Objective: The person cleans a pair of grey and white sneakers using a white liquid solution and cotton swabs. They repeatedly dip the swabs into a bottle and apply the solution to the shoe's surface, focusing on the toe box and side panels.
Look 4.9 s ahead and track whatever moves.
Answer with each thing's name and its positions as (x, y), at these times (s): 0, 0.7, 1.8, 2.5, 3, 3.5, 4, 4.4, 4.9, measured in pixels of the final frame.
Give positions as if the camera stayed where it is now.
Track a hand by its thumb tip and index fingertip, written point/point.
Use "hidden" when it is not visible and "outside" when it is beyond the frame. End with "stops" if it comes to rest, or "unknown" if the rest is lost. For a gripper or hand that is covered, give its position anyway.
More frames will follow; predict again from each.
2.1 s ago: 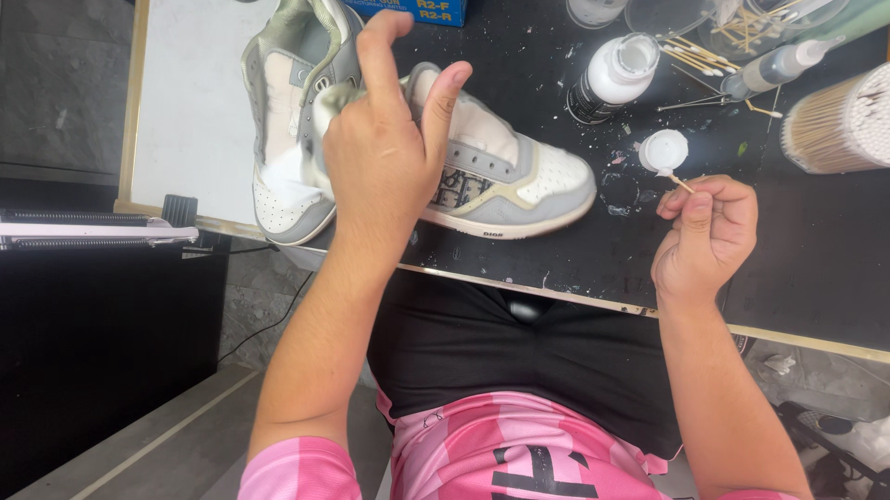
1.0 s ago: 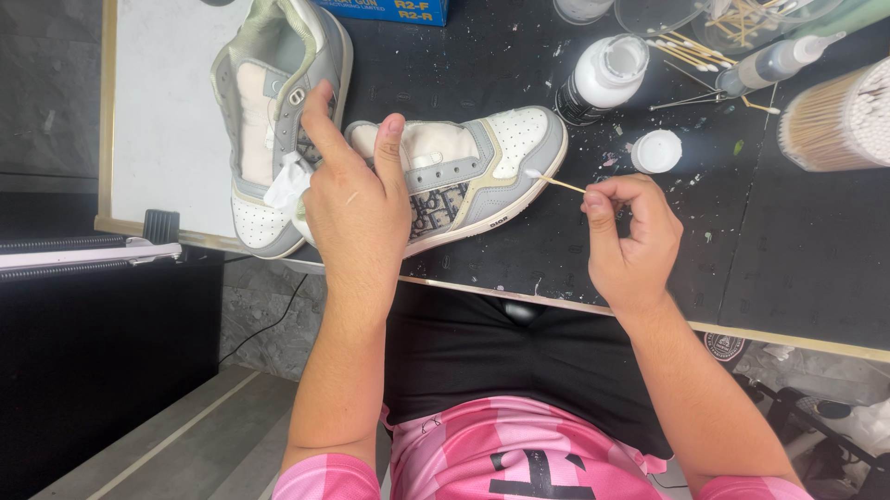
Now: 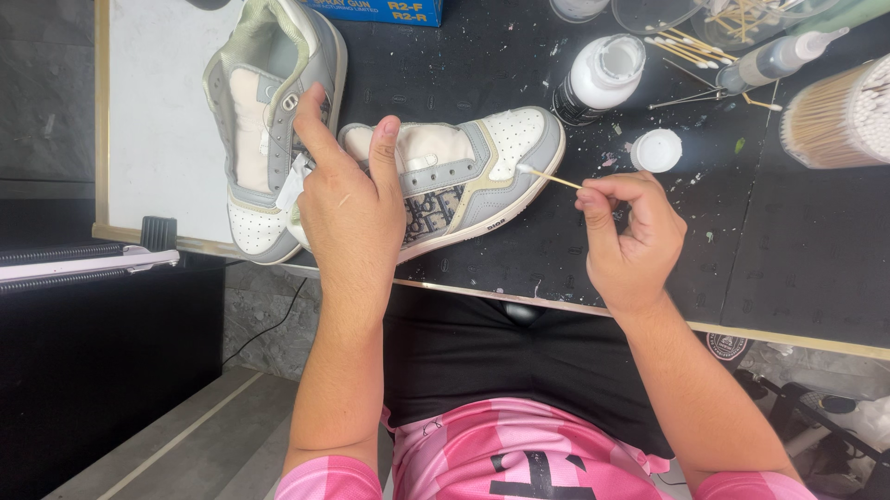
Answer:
grey and white sneaker: (432, 181) (431, 169) (431, 169) (431, 169) (431, 169) (431, 169) (431, 169) (431, 169) (410, 188)
wooden cotton swab: (552, 178) (696, 130) (708, 164) (671, 188) (666, 182) (717, 173) (732, 170) (666, 180) (583, 184)
white plastic bottle with dark label: (598, 79) (598, 79) (607, 101) (595, 105) (598, 110) (634, 114) (625, 96) stops
left hand: (388, 121)/(312, 90) (425, 172)/(327, 162) (603, 123)/(653, 76) (583, 110)/(626, 103) (617, 117)/(614, 98) (657, 151)/(606, 32) (655, 157)/(596, 50) (474, 213)/(384, 165) (420, 186)/(322, 131)
right hand: (588, 189)/(595, 188) (731, 151)/(735, 158) (741, 186)/(768, 191) (707, 204)/(713, 205) (719, 190)/(703, 194) (768, 193)/(751, 204) (774, 193)/(754, 199) (690, 196)/(684, 194) (606, 205)/(619, 198)

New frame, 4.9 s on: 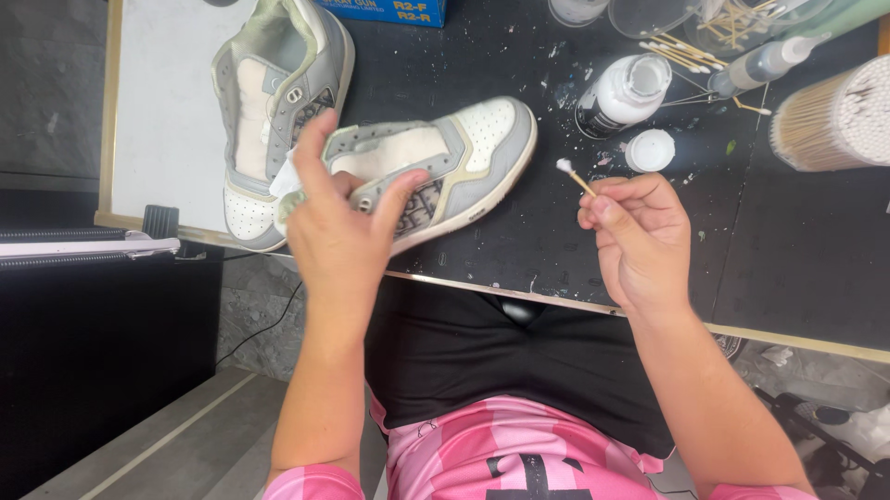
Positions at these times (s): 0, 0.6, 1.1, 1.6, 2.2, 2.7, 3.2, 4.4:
wooden cotton swab: (580, 181) (544, 191) (537, 187) (538, 183) (542, 170) (542, 170) (544, 177) (540, 179)
right hand: (602, 202)/(615, 194) (570, 206)/(572, 194) (565, 201)/(570, 194) (570, 194)/(573, 188) (573, 181)/(574, 178) (574, 179)/(578, 177) (573, 185)/(578, 183) (571, 187)/(576, 182)

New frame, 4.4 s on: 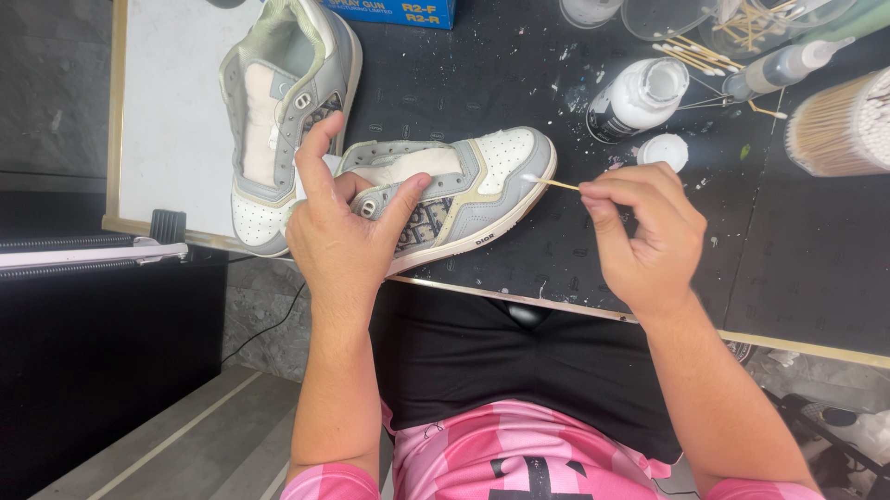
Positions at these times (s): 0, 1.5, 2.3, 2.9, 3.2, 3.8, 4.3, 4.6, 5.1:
grey and white sneaker: (427, 199) (421, 204) (417, 155) stops
wooden cotton swab: (553, 183) (611, 202) (709, 208) (703, 210) (695, 208) (698, 170) (709, 151) (726, 141) (730, 137)
white plastic bottle with dark label: (637, 100) (637, 100) (637, 100) (644, 96) (638, 96) (614, 113) (621, 130) (632, 134) (626, 139)
left hand: (427, 181)/(331, 117) (431, 245)/(378, 151) (627, 173)/(592, 44) (637, 120)/(673, 65) (633, 120)/(655, 62) (605, 116)/(645, 106) (606, 148)/(638, 104) (615, 163)/(621, 102) (616, 176)/(611, 109)
right hand: (585, 192)/(591, 187) (614, 199)/(616, 193) (704, 215)/(712, 211) (703, 219)/(712, 214) (700, 224)/(714, 217) (710, 186)/(743, 186) (742, 152)/(750, 157) (757, 151)/(767, 147) (757, 148)/(775, 146)

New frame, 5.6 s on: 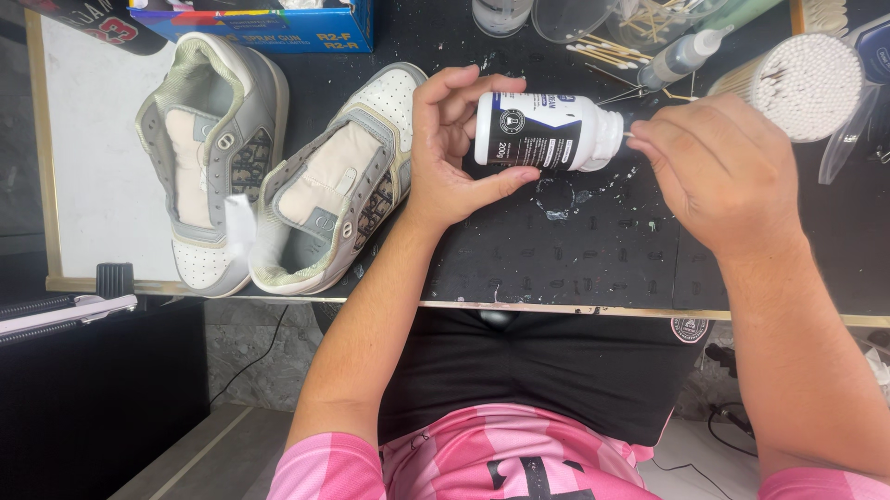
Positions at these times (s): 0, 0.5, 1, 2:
left hand: (534, 176)/(475, 80) (531, 172)/(464, 66) stops
right hand: (638, 138)/(650, 133) (630, 140)/(643, 141) (628, 147)/(631, 142) (633, 137)/(638, 140)

